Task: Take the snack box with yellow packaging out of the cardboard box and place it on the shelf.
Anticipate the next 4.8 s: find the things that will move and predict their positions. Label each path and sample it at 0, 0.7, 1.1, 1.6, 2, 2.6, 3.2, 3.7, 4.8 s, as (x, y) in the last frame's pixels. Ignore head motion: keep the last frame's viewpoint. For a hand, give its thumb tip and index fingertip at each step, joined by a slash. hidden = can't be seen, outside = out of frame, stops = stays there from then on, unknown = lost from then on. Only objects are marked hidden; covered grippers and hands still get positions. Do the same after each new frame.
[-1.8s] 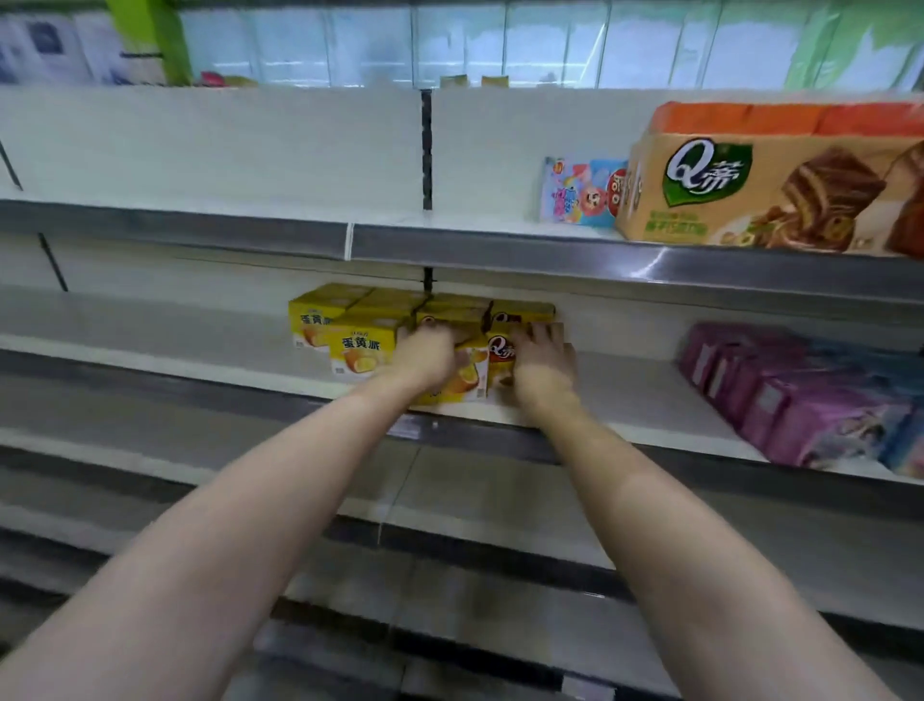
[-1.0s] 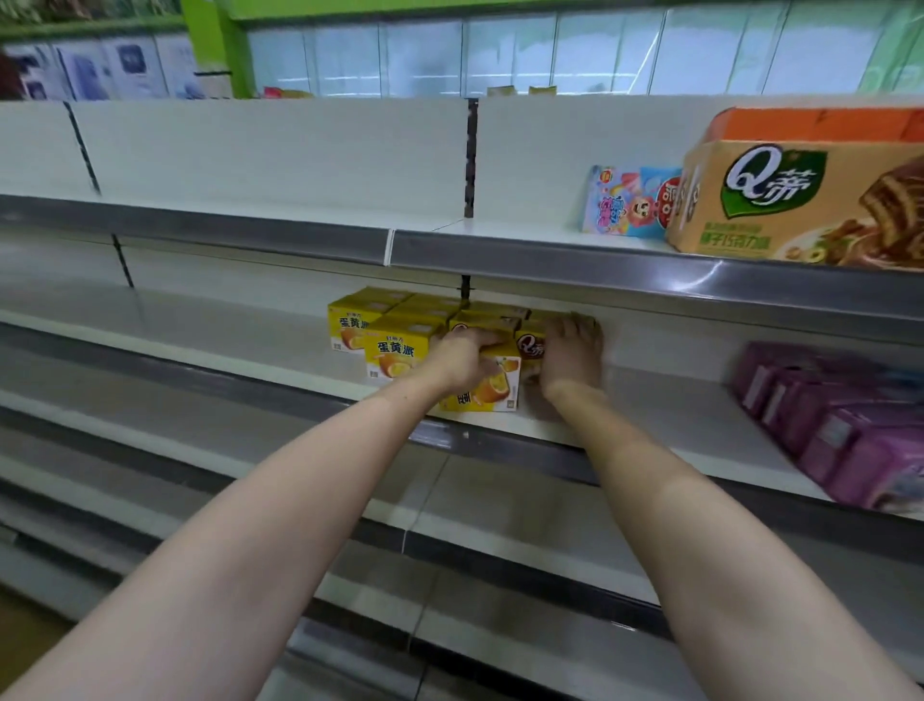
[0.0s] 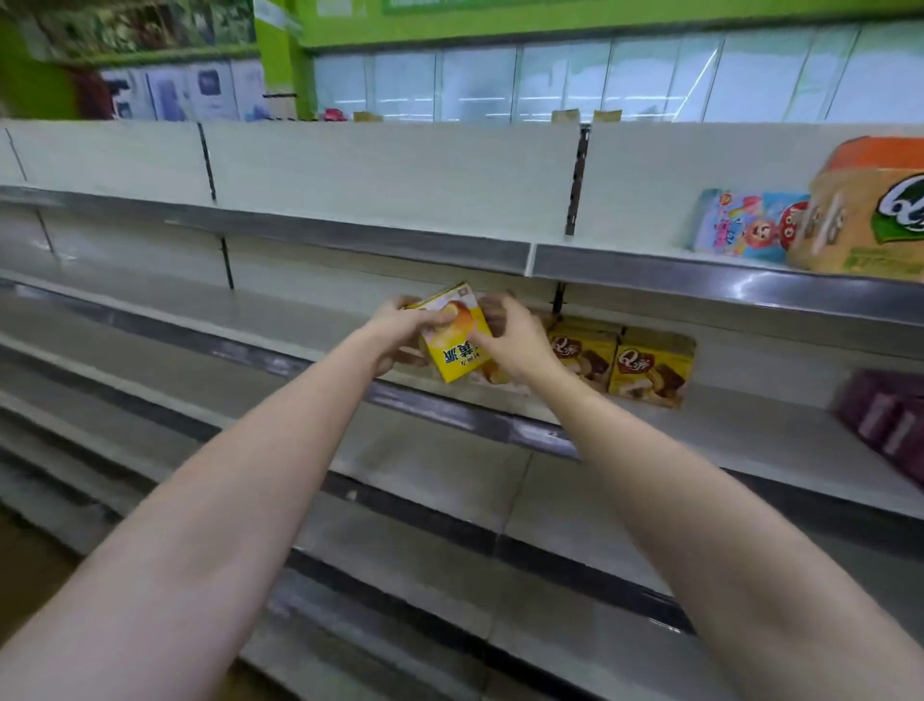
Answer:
small yellow egg-yolk pie box: (453, 332) (424, 328) (433, 341) (447, 350) (451, 349) (437, 321) (415, 334) (453, 349) (449, 347)
left hand: (456, 321)/(430, 312) (416, 350)/(405, 317) (426, 341)/(420, 314) (448, 343)/(439, 313) (445, 338)/(452, 315) (428, 326)/(426, 315) (411, 347)/(397, 338) (449, 360)/(436, 331) (445, 357)/(434, 323)
right hand: (466, 334)/(480, 305) (437, 331)/(453, 293) (448, 330)/(446, 306) (495, 360)/(504, 328) (493, 370)/(505, 332) (438, 321)/(464, 315) (437, 338)/(446, 313) (476, 359)/(488, 326) (473, 358)/(496, 329)

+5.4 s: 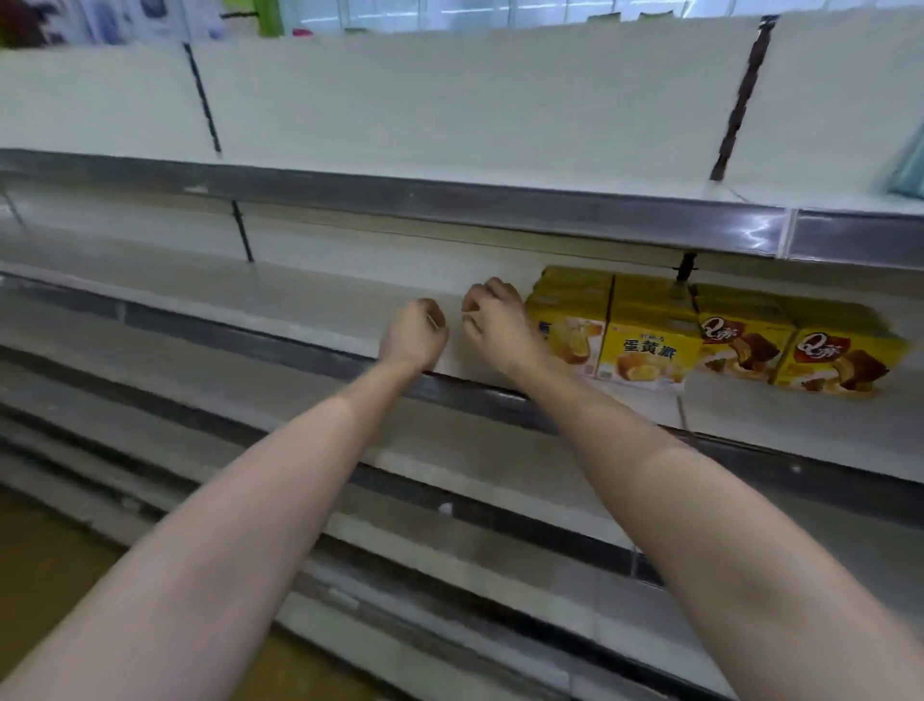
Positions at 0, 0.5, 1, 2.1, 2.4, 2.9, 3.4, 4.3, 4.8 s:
small yellow egg-yolk pie box: (566, 335) (566, 335) (566, 335) (507, 330) (499, 334) (481, 339) (537, 341) (565, 336) (539, 335)
left hand: (440, 330)/(443, 330) (253, 381)/(261, 389) (494, 324)/(501, 320) (530, 296)/(466, 272) (505, 284)/(464, 275) (497, 312)/(495, 296) (534, 343)/(541, 299) (561, 349)/(561, 296) (294, 335)/(297, 325)
right hand: (473, 319)/(471, 313) (295, 376)/(294, 373) (549, 320)/(560, 295) (550, 336)/(541, 335) (554, 330)/(528, 330) (505, 339)/(516, 301) (569, 334)/(580, 316) (595, 340)/(601, 285) (335, 336)/(329, 328)

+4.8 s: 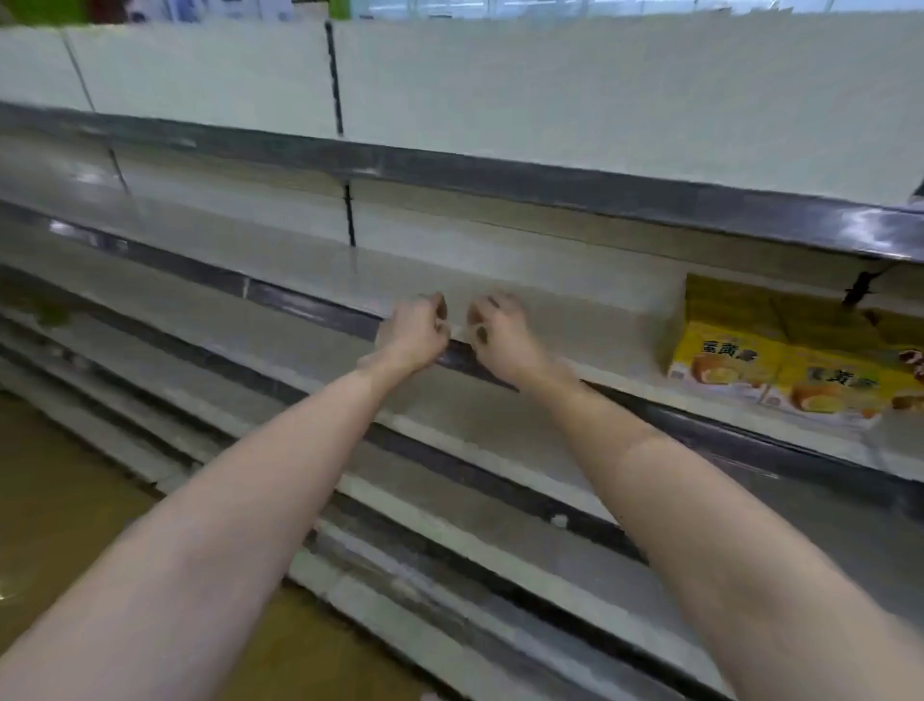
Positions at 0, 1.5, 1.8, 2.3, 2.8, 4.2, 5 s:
left hand: (438, 329)/(439, 319) outside outside outside outside outside outside
right hand: (484, 335)/(476, 325) outside outside outside outside outside outside

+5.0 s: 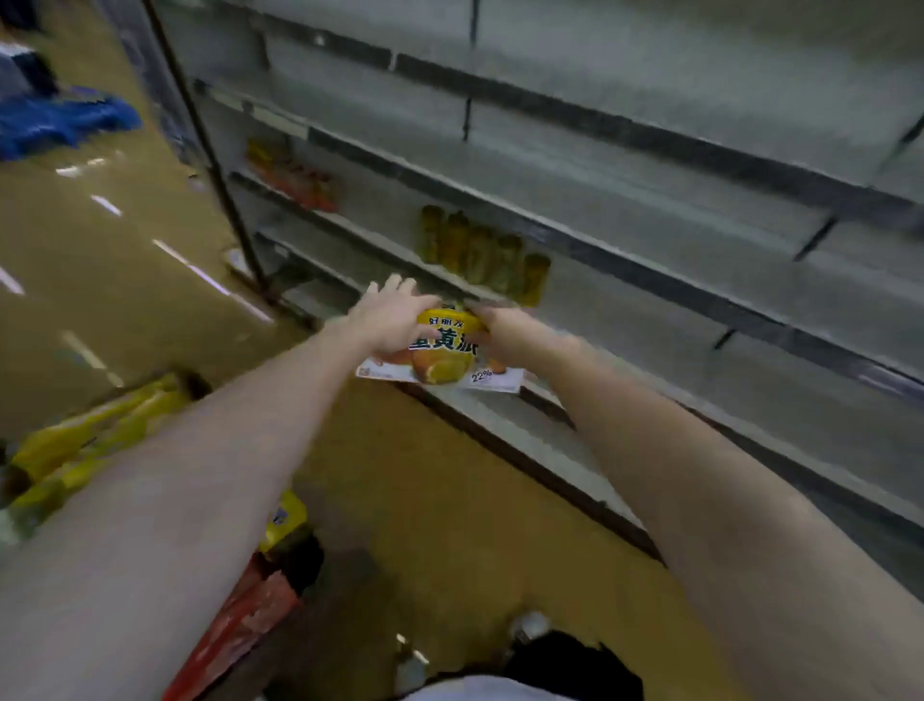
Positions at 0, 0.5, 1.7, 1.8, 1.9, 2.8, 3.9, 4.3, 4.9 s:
large yellow egg-yolk pie box: (442, 347) outside outside outside outside hidden outside outside outside
left hand: (439, 332)/(436, 298) outside/(923, 347) outside outside unknown
right hand: (471, 338)/(465, 302) outside outside unknown

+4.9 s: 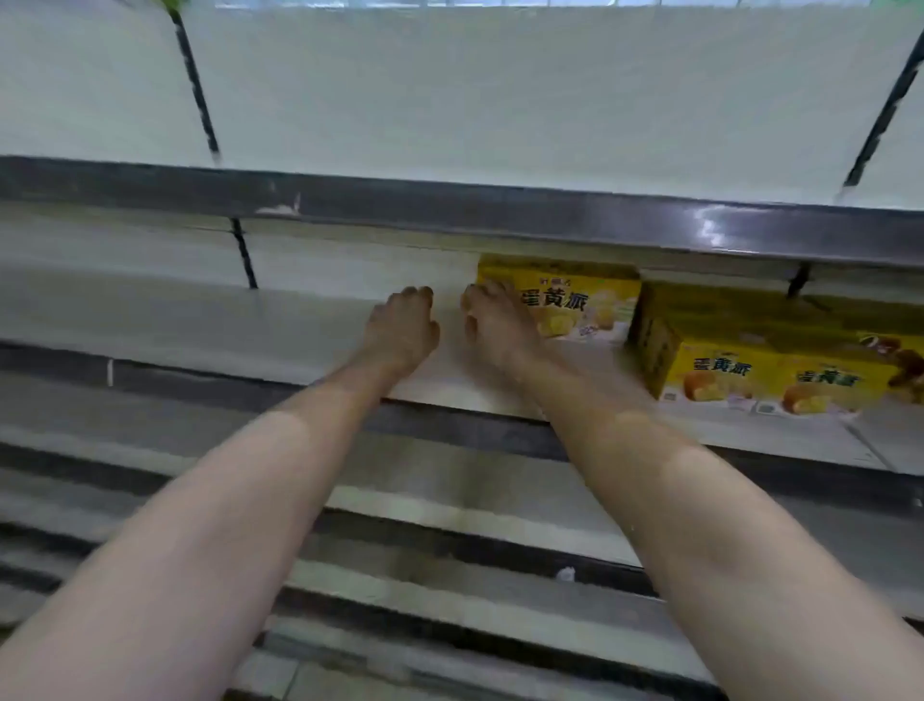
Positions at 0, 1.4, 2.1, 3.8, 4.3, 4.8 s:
left hand: (427, 320)/(423, 305) outside outside outside outside outside
right hand: (477, 313)/(472, 305) outside outside outside outside outside

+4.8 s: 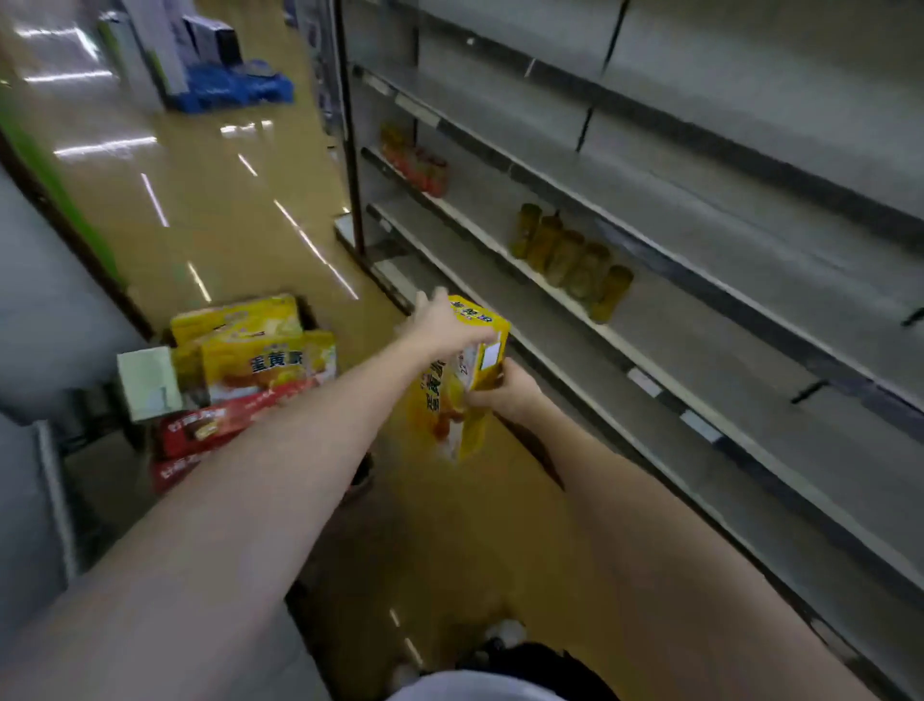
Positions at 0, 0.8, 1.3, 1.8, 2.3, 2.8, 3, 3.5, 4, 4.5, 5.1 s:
large yellow egg-yolk pie box: (462, 376) outside outside hidden hidden hidden hidden hidden hidden hidden hidden
left hand: (503, 335)/(443, 293) outside outside unknown
right hand: (461, 405)/(483, 379) outside outside unknown

